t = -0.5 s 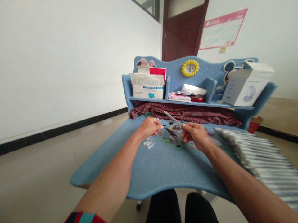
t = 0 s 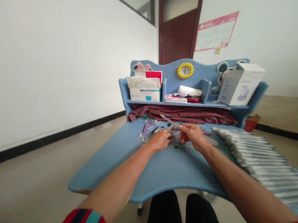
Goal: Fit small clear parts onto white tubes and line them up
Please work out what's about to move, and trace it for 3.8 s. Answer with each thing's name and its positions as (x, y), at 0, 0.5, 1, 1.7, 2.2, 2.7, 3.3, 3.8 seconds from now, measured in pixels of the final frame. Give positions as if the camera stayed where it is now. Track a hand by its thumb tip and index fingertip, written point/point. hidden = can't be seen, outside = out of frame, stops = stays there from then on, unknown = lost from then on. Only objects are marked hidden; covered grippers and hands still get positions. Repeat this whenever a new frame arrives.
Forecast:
translucent white pen tube: (171, 121) (170, 122) (168, 126) (167, 130) (166, 125) (183, 129) (291, 195) (291, 195)
small clear pen cap: hidden (158, 123) (154, 122) (157, 124) (159, 121) (176, 131) hidden hidden
left hand: (170, 142)/(173, 141) (158, 124)/(159, 124) (154, 121)/(152, 121) (157, 122)/(156, 124) (160, 118)/(158, 121) (162, 117)/(163, 121) (166, 122)/(162, 127) (166, 126)/(164, 130)
right hand: (178, 126)/(180, 131) (179, 127)/(182, 132) (176, 130)/(180, 135) (174, 133)/(177, 137) (172, 131)/(173, 133) (196, 132)/(190, 132) (290, 172)/(281, 171) (250, 159)/(246, 161)

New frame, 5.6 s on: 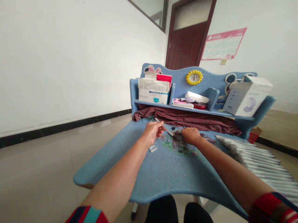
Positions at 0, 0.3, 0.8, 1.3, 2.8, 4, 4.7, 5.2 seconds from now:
translucent white pen tube: (164, 127) (161, 126) (160, 125) (158, 124) (166, 129) (173, 129) stops
thin pen refill: hidden (177, 132) (173, 132) (167, 126) hidden hidden hidden hidden
left hand: (165, 123)/(163, 126) (162, 122)/(161, 125) (161, 122)/(161, 125) (160, 122)/(160, 124) (168, 125)/(170, 129) (173, 126)/(172, 130) stops
right hand: (186, 135)/(183, 134) (185, 134)/(183, 136) (185, 137)/(183, 139) (175, 129)/(174, 126) (183, 142)/(183, 144) (182, 142)/(184, 148) (179, 142)/(180, 146) (182, 137)/(180, 144)

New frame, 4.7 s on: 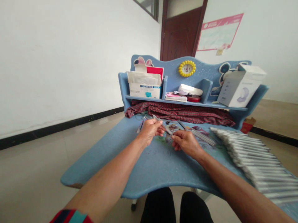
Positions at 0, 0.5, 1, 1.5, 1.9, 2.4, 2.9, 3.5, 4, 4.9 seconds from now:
translucent white pen tube: (162, 125) (163, 123) (163, 124) (163, 124) (163, 124) (163, 124) (162, 127) (155, 123) (149, 120) (154, 125)
left hand: (163, 122)/(163, 125) (164, 121)/(163, 124) (164, 122)/(163, 125) (163, 121)/(163, 124) (164, 122)/(163, 125) (163, 121)/(163, 123) (162, 123)/(161, 126) (153, 118)/(152, 121) (148, 117)/(147, 119) (155, 119)/(155, 122)
right hand: (171, 137)/(172, 141) (173, 132)/(171, 139) (172, 133)/(172, 141) (173, 132)/(173, 140) (172, 134)/(174, 142) (174, 132)/(174, 141) (172, 137)/(173, 141) (173, 142)/(175, 145) (169, 124)/(167, 124) (167, 132)/(169, 132)

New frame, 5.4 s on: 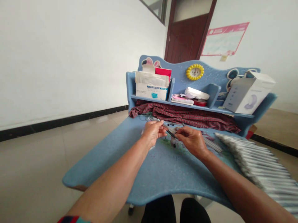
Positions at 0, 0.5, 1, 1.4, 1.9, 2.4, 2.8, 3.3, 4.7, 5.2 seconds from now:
translucent white pen tube: (164, 128) (165, 128) (166, 127) (165, 127) (166, 127) (166, 127) (166, 127) (167, 128) (169, 122) (169, 121)
left hand: (164, 121)/(164, 125) (165, 122)/(165, 126) (167, 123)/(166, 126) (166, 122)/(165, 126) (166, 123)/(166, 126) (166, 123)/(166, 126) (167, 123)/(166, 126) (167, 123)/(166, 126) (168, 121)/(169, 120) (169, 121)/(170, 119)
right hand: (176, 135)/(176, 135) (176, 136)/(176, 137) (176, 135)/(178, 136) (176, 138)/(175, 137) (177, 134)/(176, 142) (175, 136)/(176, 138) (176, 135)/(176, 140) (175, 135)/(175, 140) (180, 130)/(179, 139) (181, 127)/(179, 136)

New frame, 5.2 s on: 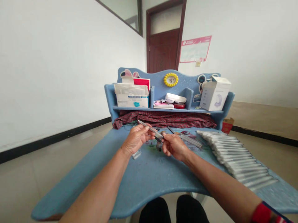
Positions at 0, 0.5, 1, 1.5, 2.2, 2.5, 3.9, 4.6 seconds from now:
translucent white pen tube: (151, 129) (157, 129) (159, 132) (155, 136) (153, 138) (152, 138) (155, 136) hidden
small clear pen cap: hidden hidden hidden hidden (139, 133) (141, 132) (149, 132) hidden
left hand: (150, 129)/(151, 127) (152, 133)/(151, 137) (133, 149)/(138, 149) (139, 141)/(139, 141) (140, 136)/(139, 135) (141, 133)/(141, 133) (149, 130)/(148, 130) (153, 132)/(152, 134)
right hand: (163, 133)/(162, 141) (162, 137)/(164, 141) (162, 138)/(165, 143) (162, 142)/(164, 144) (162, 144)/(163, 146) (161, 143)/(163, 146) (159, 140)/(156, 137) unknown

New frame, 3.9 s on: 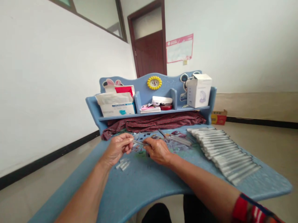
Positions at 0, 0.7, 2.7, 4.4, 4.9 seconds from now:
left hand: (134, 140)/(133, 139) (137, 140)/(138, 143) (135, 150)/(134, 152) (126, 136)/(125, 140) (126, 137)/(126, 140)

